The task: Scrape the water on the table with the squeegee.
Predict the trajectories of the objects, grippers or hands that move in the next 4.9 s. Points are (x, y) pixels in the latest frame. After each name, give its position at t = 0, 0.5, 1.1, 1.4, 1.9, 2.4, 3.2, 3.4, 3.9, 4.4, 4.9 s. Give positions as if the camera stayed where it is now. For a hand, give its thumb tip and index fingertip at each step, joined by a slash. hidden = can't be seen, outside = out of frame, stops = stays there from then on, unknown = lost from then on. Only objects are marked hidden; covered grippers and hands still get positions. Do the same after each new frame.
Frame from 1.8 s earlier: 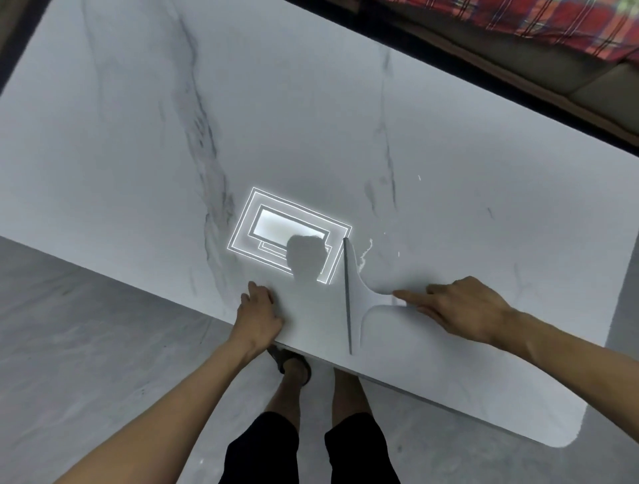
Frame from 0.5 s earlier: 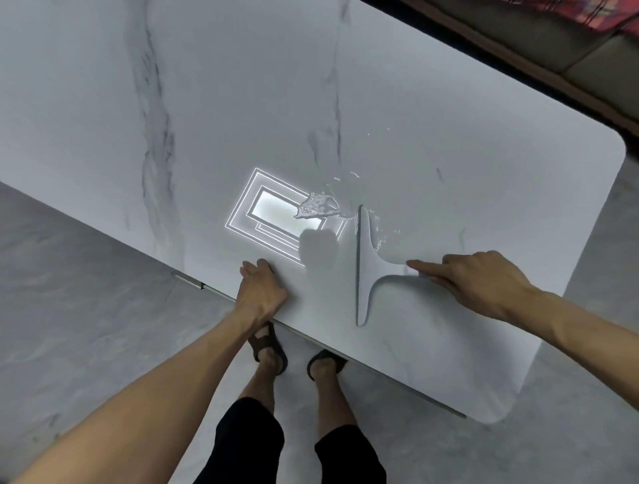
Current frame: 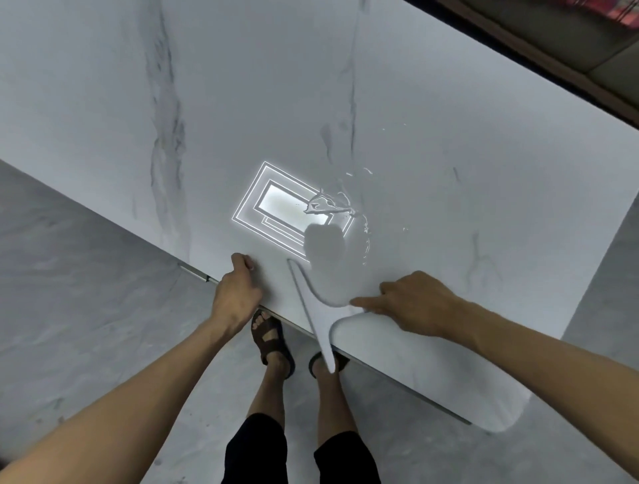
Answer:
white squeegee: (332, 313) (402, 268) (323, 205) (410, 176) (416, 34) (424, 91) (406, 150) (465, 115) (485, 88) (534, 23) (428, 80)
left hand: (247, 291)/(251, 269) (254, 274)/(252, 258) (253, 232)/(253, 217) (288, 184)/(288, 180) (297, 176)/(299, 164) (298, 176)/(300, 163) (292, 183)/(296, 173) (334, 177)/(338, 172) (351, 179)/(347, 168) (359, 178)/(354, 162) (357, 179)/(353, 168)
right hand: (381, 301)/(352, 295) (452, 263)/(425, 251) (367, 209)/(347, 197) (460, 176)/(442, 167) (425, 49)/(428, 41) (451, 97)/(449, 89) (457, 169)/(439, 150) (510, 126)/(498, 109) (501, 123)/(504, 101) (524, 43)/(512, 47) (445, 120)/(443, 90)

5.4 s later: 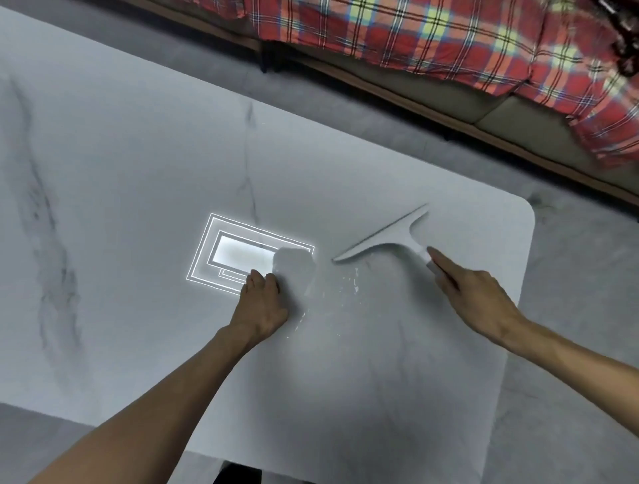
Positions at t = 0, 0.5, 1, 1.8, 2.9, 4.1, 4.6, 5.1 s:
white squeegee: (404, 237) (410, 258) (442, 186) (369, 202) (299, 475) (406, 423) outside outside
left hand: (275, 307)/(272, 292) (296, 312)/(288, 296) (296, 312)/(290, 289) (230, 380)/(233, 364) (198, 449)/(203, 465) (252, 457)/(246, 460) (239, 482)/(231, 472) outside/(261, 461)
right hand: (436, 278)/(427, 249) (428, 296)/(429, 268) (447, 206)/(448, 189) (376, 223)/(376, 203) outside/(325, 457) (454, 457)/(436, 422) outside/(301, 473) outside/(444, 474)

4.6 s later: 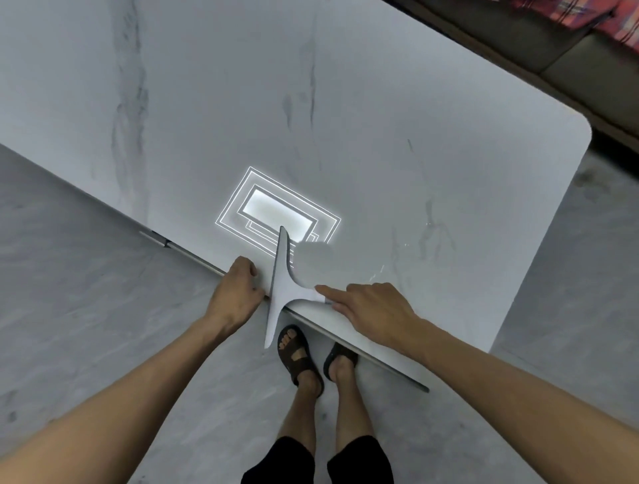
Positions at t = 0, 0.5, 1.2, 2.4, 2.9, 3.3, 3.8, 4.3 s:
white squeegee: (296, 292) (421, 317) (390, 331) (494, 326) (457, 156) (468, 227) (532, 168) (525, 193)
left hand: (257, 287)/(252, 275) (281, 304)/(276, 290) (307, 320)/(307, 309) (383, 339)/(374, 326) (368, 286)/(366, 282) (370, 287)/(359, 275) (387, 275)/(386, 266) (420, 241)/(416, 231)
right hand: (332, 301)/(315, 283) (470, 334)/(450, 311) (430, 334)/(407, 318) (538, 324)/(506, 308) (473, 177)/(463, 159) (505, 258)/(490, 229) (552, 194)/(537, 181) (553, 228)/(543, 202)

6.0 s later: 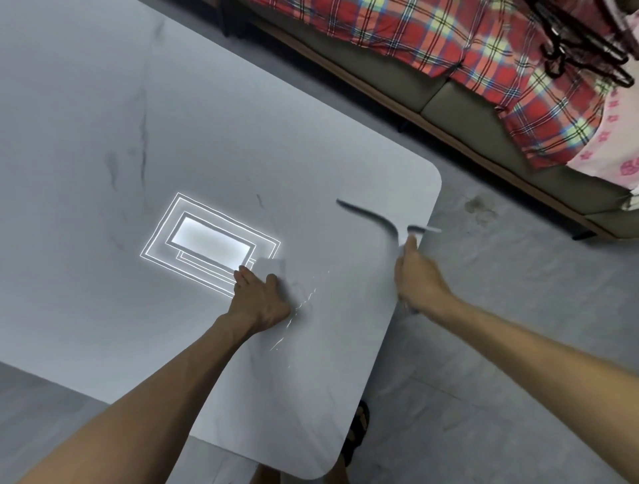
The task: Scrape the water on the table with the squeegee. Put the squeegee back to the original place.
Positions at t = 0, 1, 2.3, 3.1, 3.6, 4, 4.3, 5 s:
white squeegee: (401, 230) (358, 305) (322, 350) outside hidden hidden hidden outside
left hand: (276, 299)/(268, 283) (230, 357)/(232, 345) (214, 409)/(212, 398) outside unknown
right hand: (405, 251)/(408, 231) (360, 335)/(365, 295) (362, 361)/(351, 321) outside unknown

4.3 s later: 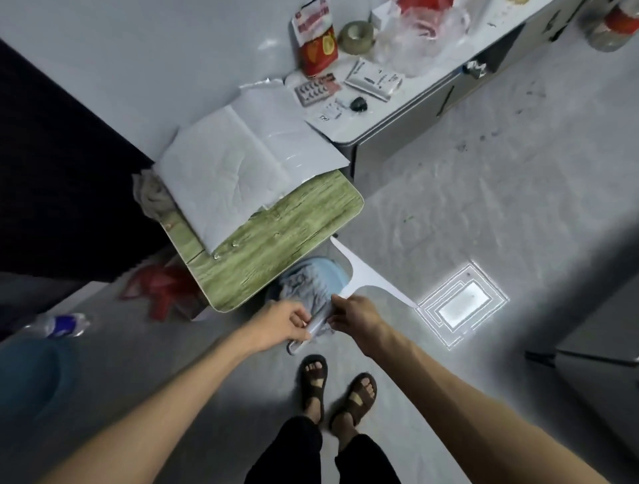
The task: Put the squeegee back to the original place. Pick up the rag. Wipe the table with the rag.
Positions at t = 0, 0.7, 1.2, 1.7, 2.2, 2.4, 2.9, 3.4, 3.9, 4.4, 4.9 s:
white squeegee: (354, 283) (287, 217) (283, 217) (296, 220) (296, 220) (296, 220) (296, 220) hidden hidden hidden hidden
blue-grey rag: (303, 294) (303, 294) (303, 294) (307, 306) (386, 315) (460, 332) outside outside outside outside outside
left hand: (310, 341)/(308, 324) (261, 255)/(261, 248) (265, 251)/(266, 241) (292, 285)/(300, 274) (388, 322)/(390, 295) (498, 359)/(475, 332) outside outside outside outside outside
right hand: (330, 297)/(330, 305) (279, 232)/(277, 235) (308, 273)/(313, 272) (309, 299)/(318, 304) (419, 325)/(429, 305) (521, 385)/(564, 366) outside outside outside outside outside

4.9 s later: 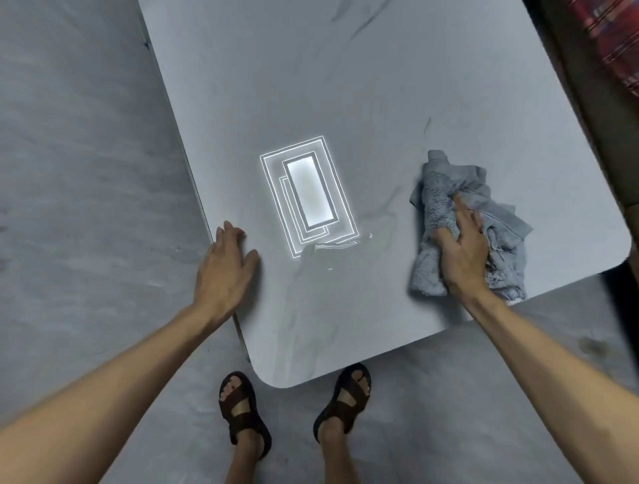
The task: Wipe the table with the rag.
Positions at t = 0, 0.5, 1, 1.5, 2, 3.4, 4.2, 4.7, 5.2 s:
blue-grey rag: (467, 230) (459, 227) (426, 230) (345, 239) (297, 271) (491, 268) (357, 332) (396, 300) (555, 216)
left hand: (254, 250)/(241, 234) (251, 253)/(237, 234) (246, 251)/(234, 230) (230, 240)/(230, 235) (237, 246)/(227, 226) (306, 285)/(286, 273) (249, 288)/(244, 266) (319, 278)/(307, 260) (341, 272)/(333, 262)
right hand: (435, 228)/(456, 194) (408, 225)/(435, 205) (390, 217)/(398, 190) (310, 241)/(306, 216) (253, 307)/(250, 280) (441, 279)/(433, 243) (303, 314)/(333, 275) (378, 339)/(352, 301) (537, 183)/(570, 177)

